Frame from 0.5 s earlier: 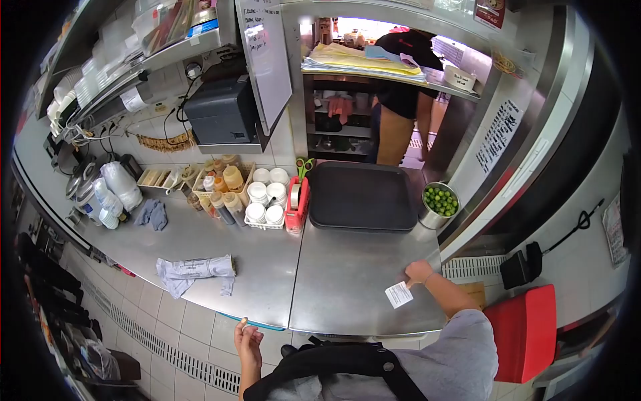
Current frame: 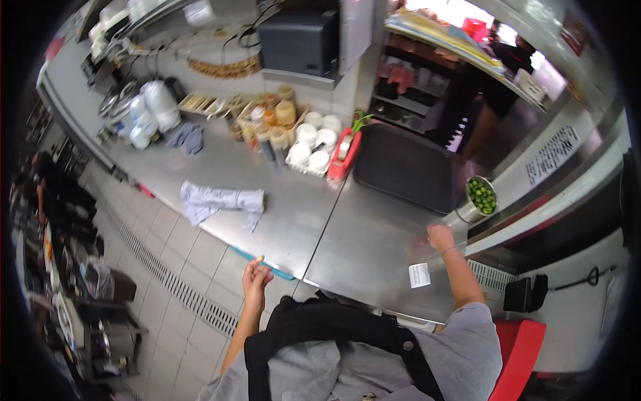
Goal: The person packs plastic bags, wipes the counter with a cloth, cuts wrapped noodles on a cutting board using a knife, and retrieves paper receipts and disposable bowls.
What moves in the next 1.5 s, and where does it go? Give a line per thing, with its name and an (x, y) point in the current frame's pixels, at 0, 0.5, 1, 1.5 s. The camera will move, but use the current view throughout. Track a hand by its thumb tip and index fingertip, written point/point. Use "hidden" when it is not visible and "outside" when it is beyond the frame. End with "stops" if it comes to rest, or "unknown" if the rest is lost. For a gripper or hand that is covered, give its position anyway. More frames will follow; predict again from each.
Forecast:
left hand: (264, 266)/(262, 256) (280, 277)/(278, 269) (305, 270)/(304, 261) (238, 205)/(240, 178)
right hand: (427, 237)/(431, 230) (355, 242)/(367, 225) stops

